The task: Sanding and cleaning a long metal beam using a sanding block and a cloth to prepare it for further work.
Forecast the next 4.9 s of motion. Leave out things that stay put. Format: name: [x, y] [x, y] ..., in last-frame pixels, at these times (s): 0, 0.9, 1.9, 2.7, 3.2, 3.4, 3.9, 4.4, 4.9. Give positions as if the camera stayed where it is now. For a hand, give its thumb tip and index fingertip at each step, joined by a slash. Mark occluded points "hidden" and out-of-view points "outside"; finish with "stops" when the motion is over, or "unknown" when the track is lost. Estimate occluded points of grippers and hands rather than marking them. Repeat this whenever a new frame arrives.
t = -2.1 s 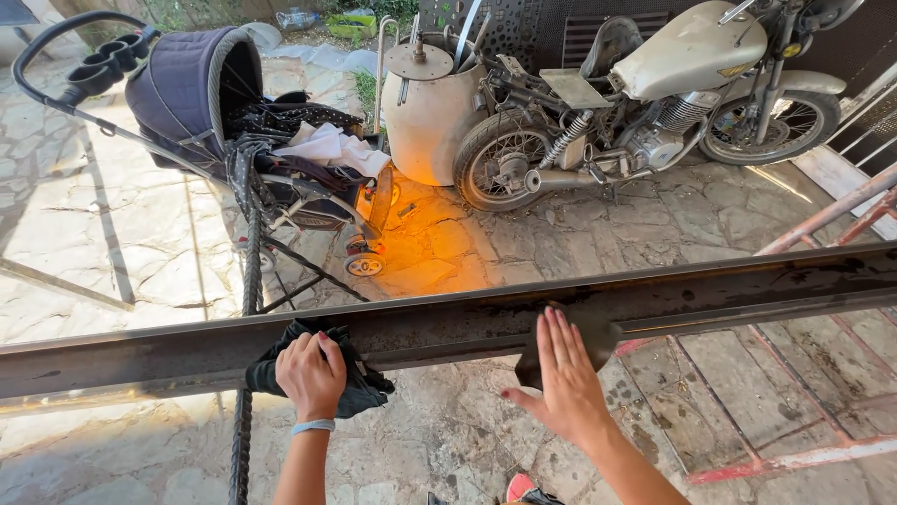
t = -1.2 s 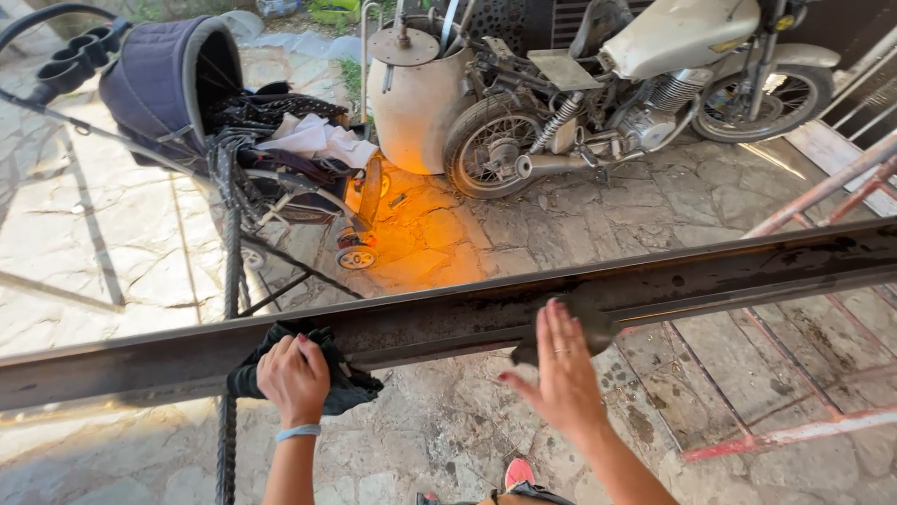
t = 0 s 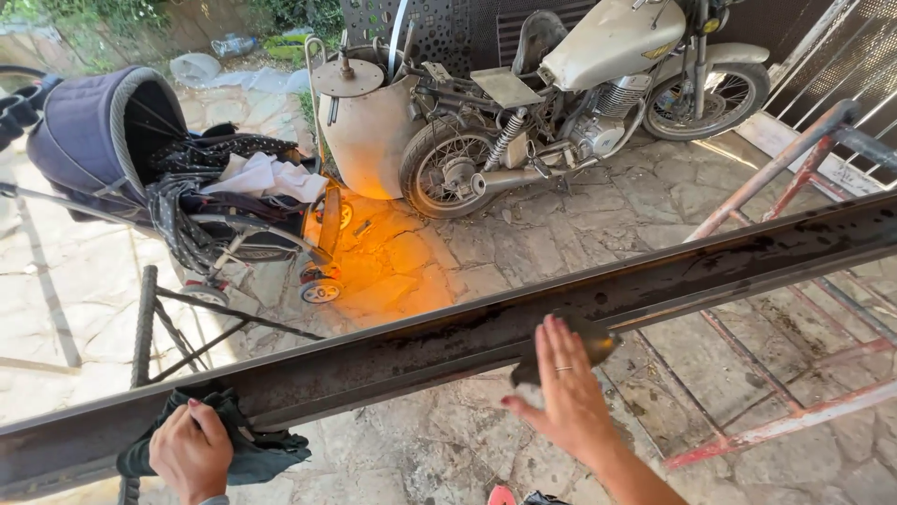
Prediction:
dark green cloth: [231, 440] [230, 437] [218, 441] [202, 439] [203, 439] [203, 443] [188, 448] [196, 443] [201, 439]
black sandpaper sheet: [572, 351] [630, 328] [466, 372] [370, 401] [355, 417] [373, 398] [301, 425] [308, 425] [384, 394]
right hand: [503, 400]/[541, 326] [565, 352]/[605, 297] [393, 424]/[430, 341] [297, 456]/[346, 366] [296, 476]/[325, 399] [306, 429]/[337, 363] [239, 496]/[246, 409] outside/[258, 421] [320, 451]/[351, 366]

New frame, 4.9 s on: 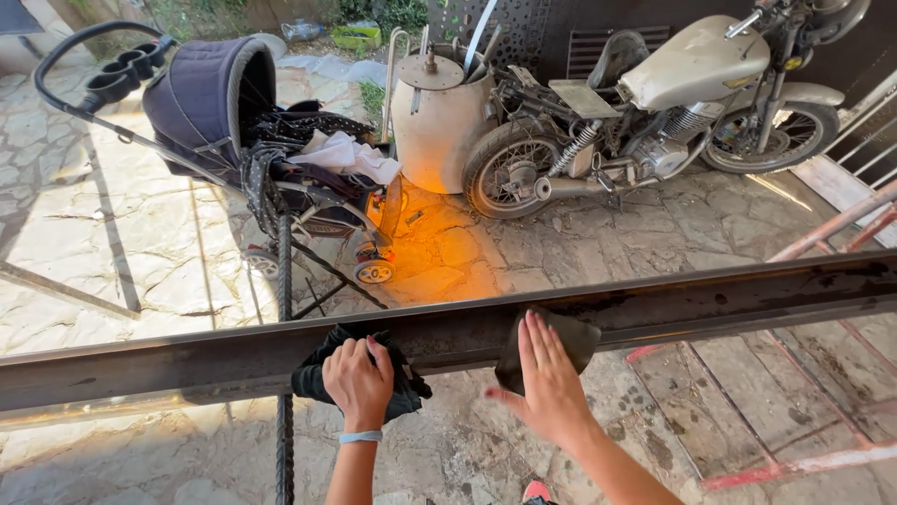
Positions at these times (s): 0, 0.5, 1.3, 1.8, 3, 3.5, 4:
dark green cloth: [367, 369] [374, 371] [377, 370] [380, 367] [770, 312] [720, 313] [484, 345]
black sandpaper sheet: [552, 348] [577, 339] [669, 338] [804, 339] hidden hidden outside
left hand: [369, 339]/[372, 366] [365, 337]/[370, 365] [366, 336]/[366, 368] [406, 363]/[388, 371] [837, 306]/[839, 293] [767, 316]/[774, 296] [510, 360]/[501, 329]
right hand: [486, 391]/[521, 320] [506, 364]/[543, 301] [590, 379]/[642, 307] [781, 332]/[796, 324] unknown

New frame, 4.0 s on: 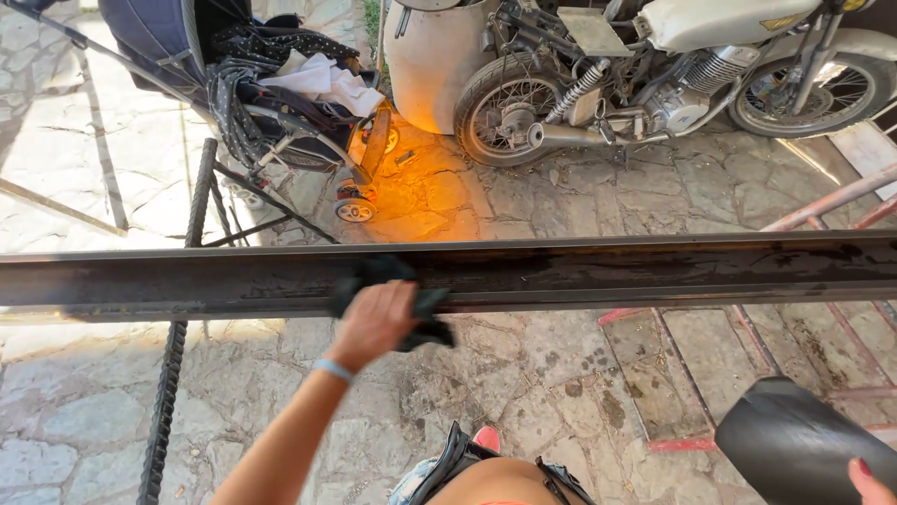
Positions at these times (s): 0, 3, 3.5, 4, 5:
dark green cloth: [392, 297] hidden hidden hidden [290, 320]
black sandpaper sheet: [799, 446] outside outside outside outside
right hand: outside/[867, 439] outside outside outside outside

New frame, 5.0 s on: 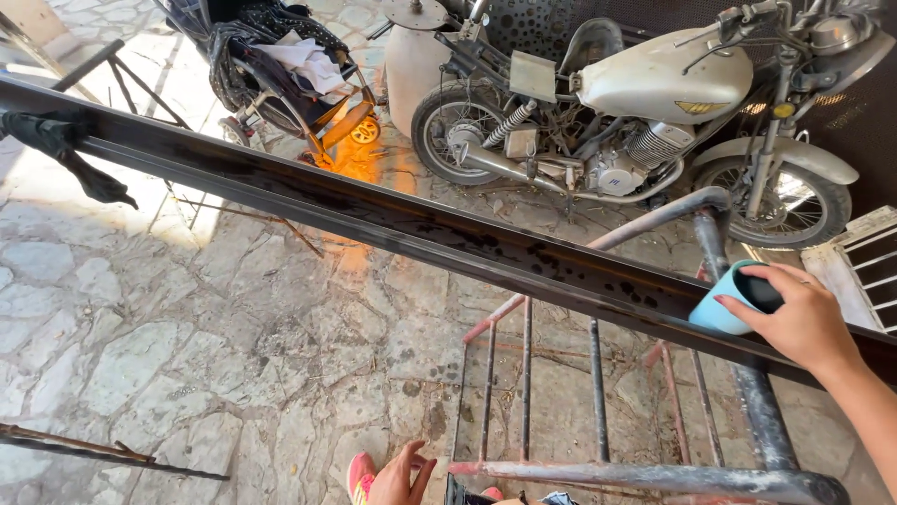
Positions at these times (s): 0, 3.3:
black sandpaper sheet: [758, 290] [268, 266]
light blue plastic cup: [729, 302] [315, 185]
left hand: [433, 460]/[424, 444] [36, 415]/[41, 403]
right hand: [724, 306]/[742, 277] [274, 270]/[297, 254]

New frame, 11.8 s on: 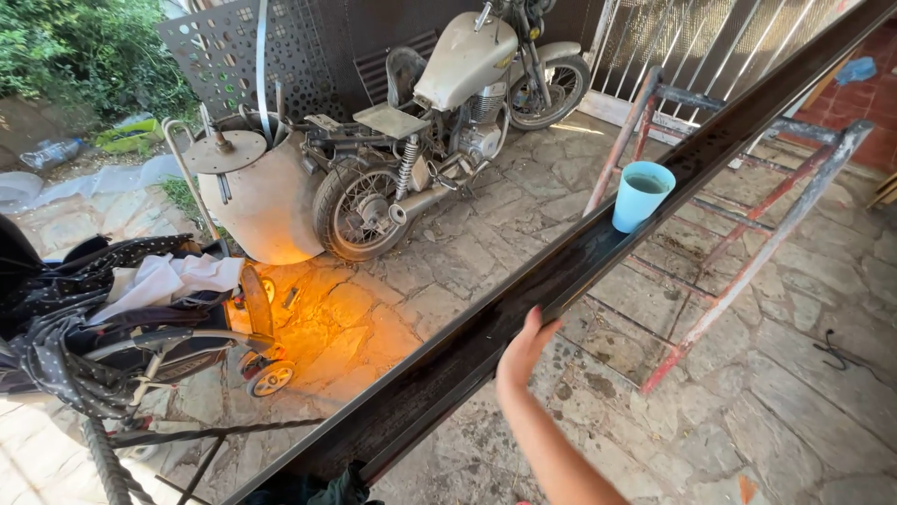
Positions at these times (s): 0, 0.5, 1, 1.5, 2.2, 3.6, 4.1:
right hand: [535, 309]/[559, 321] [513, 320]/[548, 326] [539, 324]/[566, 325] [517, 340]/[536, 348] [523, 334]/[547, 340] [529, 321]/[554, 325] [499, 305]/[549, 293]

